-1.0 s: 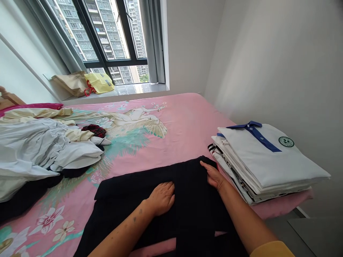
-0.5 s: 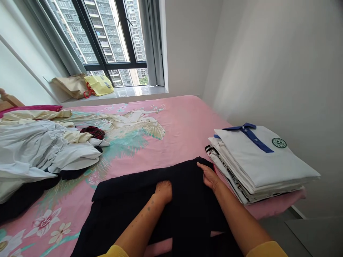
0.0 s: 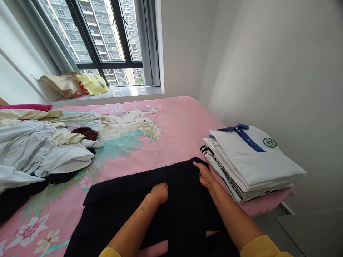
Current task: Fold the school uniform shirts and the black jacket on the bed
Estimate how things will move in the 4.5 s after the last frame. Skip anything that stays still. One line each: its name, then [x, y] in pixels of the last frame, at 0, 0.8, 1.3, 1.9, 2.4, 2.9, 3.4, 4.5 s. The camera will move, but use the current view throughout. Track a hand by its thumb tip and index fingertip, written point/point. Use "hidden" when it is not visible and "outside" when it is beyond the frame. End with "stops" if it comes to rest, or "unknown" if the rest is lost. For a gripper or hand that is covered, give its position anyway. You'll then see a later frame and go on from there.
black jacket: [154, 211] [154, 211] [155, 211] [159, 207] [157, 204] [159, 207] [159, 234] [159, 208]
left hand: [169, 192]/[169, 191] [170, 191]/[170, 188] [170, 190]/[169, 188] [130, 185]/[124, 175] outside outside outside [110, 198]/[104, 198]
right hand: [193, 163]/[193, 163] [188, 165]/[189, 155] [184, 166]/[192, 157] [184, 168]/[192, 159] [186, 167]/[194, 158] [186, 167]/[194, 158] [186, 168]/[194, 159] [197, 165]/[196, 159]

